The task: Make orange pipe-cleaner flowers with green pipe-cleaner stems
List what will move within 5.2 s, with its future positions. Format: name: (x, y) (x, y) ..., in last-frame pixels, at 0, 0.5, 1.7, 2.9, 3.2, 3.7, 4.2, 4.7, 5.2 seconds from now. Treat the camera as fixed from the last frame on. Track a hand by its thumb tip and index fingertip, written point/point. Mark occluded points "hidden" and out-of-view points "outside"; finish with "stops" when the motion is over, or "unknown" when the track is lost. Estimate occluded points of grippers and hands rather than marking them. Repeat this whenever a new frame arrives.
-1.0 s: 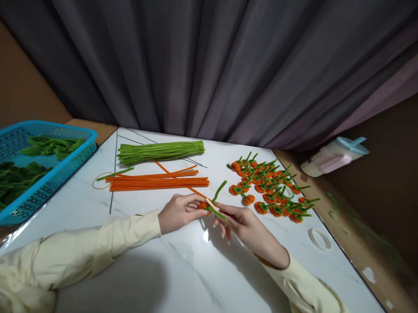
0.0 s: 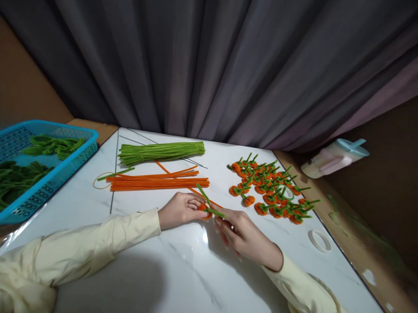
orange pipe-cleaner flower with green stem: (208, 210) (206, 206) (204, 202) (202, 194) (195, 190) (200, 206) (205, 213) stops
thin wooden stick: (229, 233) (224, 218) hidden (235, 228) (213, 200) hidden hidden hidden hidden
left hand: (209, 217)/(208, 208) (209, 211)/(210, 205) (210, 205)/(216, 200) (205, 193)/(210, 190) (196, 183)/(205, 189) (201, 200)/(201, 207) (207, 208)/(204, 212) (209, 205)/(199, 215) (210, 211)/(208, 220)
right hand: (218, 221)/(207, 225) (214, 215)/(206, 219) (219, 213)/(201, 200) (214, 205)/(209, 193) (217, 202)/(212, 194) (217, 213)/(207, 207) (216, 221)/(209, 218) stops

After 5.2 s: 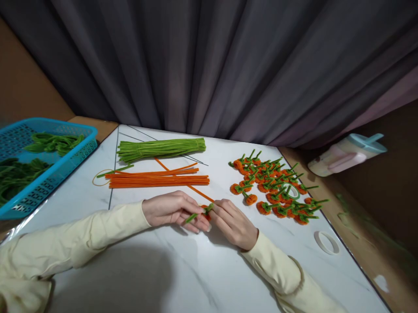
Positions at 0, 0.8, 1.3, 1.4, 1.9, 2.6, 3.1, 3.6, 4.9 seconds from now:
left hand: (208, 210)/(206, 219) (205, 208)/(207, 220) (214, 214)/(202, 225) (216, 219)/(204, 229) (213, 215)/(208, 219) (207, 204)/(203, 217) (207, 206)/(201, 222) (211, 204)/(203, 216) (205, 199)/(195, 213)

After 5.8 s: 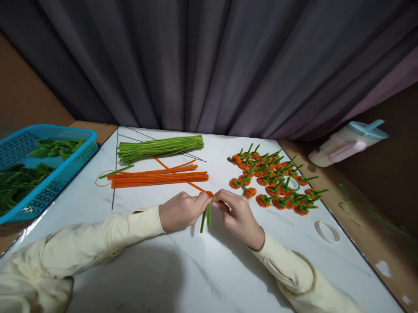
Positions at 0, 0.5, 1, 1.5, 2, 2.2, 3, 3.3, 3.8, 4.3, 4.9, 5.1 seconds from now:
orange pipe-cleaner flower with green stem: (208, 200) (208, 201) (211, 209) (206, 195) (206, 201) (207, 203) (208, 198) (207, 200) (212, 197) (213, 198) (210, 200) (209, 196)
left hand: (208, 204)/(204, 208) (206, 201)/(203, 207) (205, 206)/(204, 211) (203, 194)/(200, 202) (203, 202)/(202, 206) (203, 204)/(202, 208) (209, 198)/(212, 195) (210, 199)/(211, 198) (208, 194)/(201, 208) (210, 202)/(210, 207) (203, 202)/(205, 204) (202, 197)/(203, 200)
right hand: (220, 204)/(212, 210) (214, 199)/(214, 206) (211, 203)/(214, 210) (213, 197)/(210, 203) (212, 198)/(209, 204) (212, 198)/(210, 206) (216, 196)/(213, 200) (212, 195)/(212, 201) (219, 194)/(218, 199) (219, 194)/(219, 200) (214, 194)/(215, 202) (218, 194)/(215, 190)

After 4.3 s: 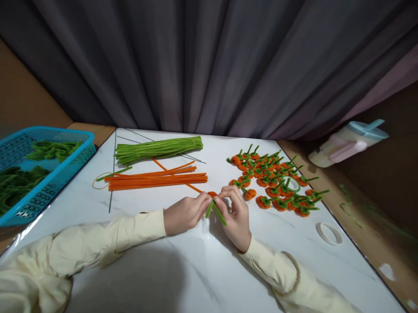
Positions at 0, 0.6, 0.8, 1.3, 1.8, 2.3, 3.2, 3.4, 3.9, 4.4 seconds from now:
left hand: (209, 204)/(209, 209) (202, 204)/(204, 207) (201, 199)/(202, 202) (201, 198)/(202, 201) (200, 200)/(203, 204) (204, 191)/(202, 200) (210, 204)/(211, 194) (210, 206)/(206, 198) (209, 206)/(209, 196) (211, 209)/(206, 201)
right hand: (218, 196)/(218, 202) (212, 196)/(214, 204) (217, 196)/(214, 192) (213, 199)/(206, 193) (209, 201)/(203, 203) (214, 196)/(210, 197) (216, 197)/(214, 196) (214, 199)/(211, 197) stops

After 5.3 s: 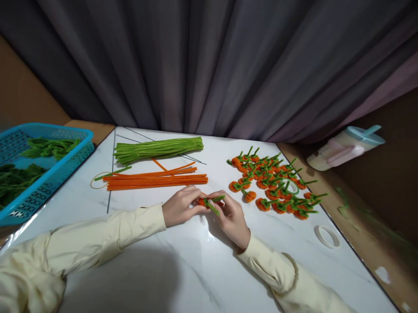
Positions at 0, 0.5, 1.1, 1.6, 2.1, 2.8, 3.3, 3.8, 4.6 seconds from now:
left hand: (210, 207)/(206, 203) (209, 207)/(209, 199) (208, 208)/(210, 203) (208, 206)/(211, 203) (207, 205)/(212, 197) (208, 199)/(209, 195) (209, 195)/(210, 192) (207, 191)/(209, 191) (204, 196)/(202, 202)
right hand: (211, 201)/(206, 201) (212, 201)/(208, 200) (211, 201)/(209, 200) (216, 198)/(215, 193) (218, 197)/(218, 194) (220, 198)/(221, 196) (219, 199)/(220, 196) (217, 199)/(218, 205) (211, 205)/(208, 210)

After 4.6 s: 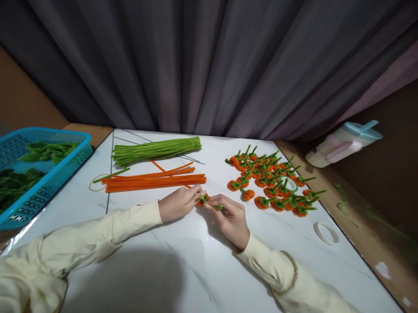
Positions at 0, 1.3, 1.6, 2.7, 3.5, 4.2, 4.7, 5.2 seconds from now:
orange pipe-cleaner flower with green stem: (203, 200) (204, 203) (202, 204) (204, 206) (200, 198) (198, 190) (200, 189) (203, 189)
thin wooden stick: hidden hidden hidden hidden hidden (228, 202) (226, 197) (229, 222)
left hand: (202, 195)/(201, 202) (200, 204)/(200, 205) (197, 204)/(201, 207) (202, 201)/(202, 201) (199, 196)/(202, 193) (199, 188)/(208, 187) (199, 188)/(204, 184) (205, 190)/(207, 184)
right hand: (209, 204)/(206, 209) (212, 198)/(211, 201) (207, 201)/(207, 205) (207, 199)/(211, 204) (218, 206)/(214, 205) (240, 210)/(225, 198) (225, 201)/(216, 191) (211, 200)/(203, 192)

